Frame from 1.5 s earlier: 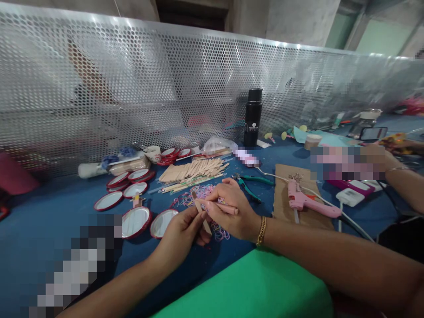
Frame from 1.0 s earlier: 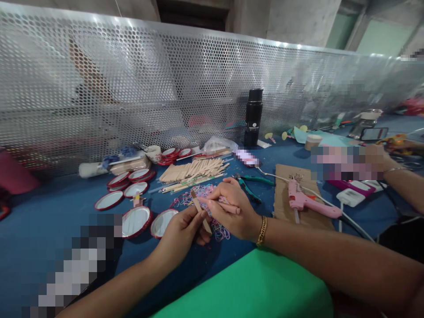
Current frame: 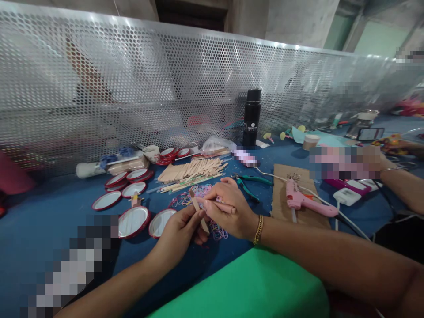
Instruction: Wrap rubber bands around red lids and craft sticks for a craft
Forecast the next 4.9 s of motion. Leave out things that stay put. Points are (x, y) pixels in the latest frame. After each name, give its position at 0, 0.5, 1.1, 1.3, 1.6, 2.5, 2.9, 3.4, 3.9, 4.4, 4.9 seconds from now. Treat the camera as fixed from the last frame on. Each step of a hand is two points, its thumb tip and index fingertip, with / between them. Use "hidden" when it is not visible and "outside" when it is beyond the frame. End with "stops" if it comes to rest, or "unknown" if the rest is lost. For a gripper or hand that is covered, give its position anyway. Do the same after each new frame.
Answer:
wooden craft stick: (199, 213) (200, 213) (200, 213) (200, 214) (200, 213) (200, 213) (200, 213) (200, 213) (194, 213) (188, 211) (189, 203)
peach marker: (218, 206) (218, 207) (219, 204) (219, 205) (219, 202) (218, 205) (217, 206) (225, 195) (237, 164) (233, 188) (209, 202)
left hand: (210, 210)/(208, 223) (210, 209)/(208, 224) (211, 210)/(207, 222) (211, 209)/(208, 223) (211, 210)/(208, 223) (212, 210)/(209, 223) (211, 210)/(209, 223) (210, 210)/(207, 224) (202, 206)/(203, 216) (194, 204)/(198, 211) (201, 205)/(200, 212)
right hand: (206, 202)/(208, 207) (205, 203)/(207, 209) (206, 200)/(209, 206) (207, 201)/(208, 206) (207, 199)/(209, 205) (205, 201)/(206, 205) (205, 201)/(205, 205) (211, 190)/(212, 195) (226, 166)/(223, 164) (234, 188)/(226, 187) (205, 208)/(197, 197)

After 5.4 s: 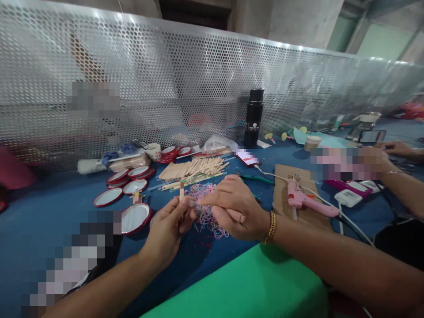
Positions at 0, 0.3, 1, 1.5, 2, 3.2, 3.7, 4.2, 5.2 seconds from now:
peach marker: (221, 210) (216, 211) (208, 202) (209, 205) (227, 190) hidden hidden hidden hidden
pink marker: hidden hidden hidden hidden hidden (226, 183) (209, 208) (220, 196) (232, 170)
left hand: (194, 197)/(193, 207) (193, 197)/(191, 210) (189, 198)/(192, 203) (193, 199)/(194, 212) (193, 200)/(195, 200) (194, 200)/(196, 202) (199, 203)/(198, 198) (193, 196)/(196, 200) (191, 198)/(197, 207)
right hand: (214, 208)/(201, 210) (212, 213)/(213, 217) (207, 207)/(205, 208) (206, 209)/(207, 211) (220, 190)/(213, 184) (230, 189)/(235, 190) (210, 210)/(219, 213) (219, 200)/(224, 200) (227, 174)/(230, 170)

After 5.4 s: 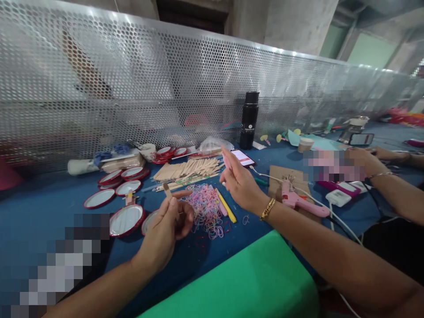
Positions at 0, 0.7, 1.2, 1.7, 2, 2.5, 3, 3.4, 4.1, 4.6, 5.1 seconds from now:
wooden craft stick: (169, 195) (185, 209) (193, 214) stops
pink marker: (227, 160) (222, 200) (214, 205) (212, 207) (211, 209) (212, 205) (211, 208) (210, 208) (209, 208) (211, 207) (211, 204)
left hand: (182, 197)/(190, 197) (194, 205)/(201, 212) (206, 210)/(204, 220) (203, 209)/(204, 226) (204, 209)/(204, 229) (202, 208)/(203, 227) stops
right hand: (226, 170)/(220, 152) (211, 196)/(197, 197) (205, 206)/(202, 201) (204, 206)/(203, 211) (203, 207)/(203, 213) (205, 202)/(206, 209) (204, 204)/(205, 213) (203, 205)/(204, 213) (203, 206)/(203, 213) (204, 203)/(205, 213) (205, 201)/(207, 210)

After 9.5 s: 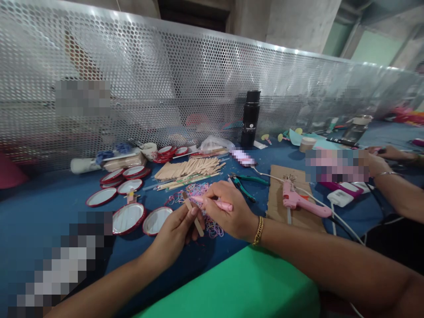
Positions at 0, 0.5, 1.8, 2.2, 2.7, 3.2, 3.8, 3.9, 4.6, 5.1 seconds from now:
right hand: (205, 200)/(207, 209) (204, 202)/(204, 210) (203, 203)/(204, 211) (205, 201)/(206, 210) (204, 204)/(194, 205) (203, 205)/(196, 206) (207, 202)/(206, 205) (207, 202)/(205, 205) (205, 200)/(205, 203) (203, 202)/(203, 206)

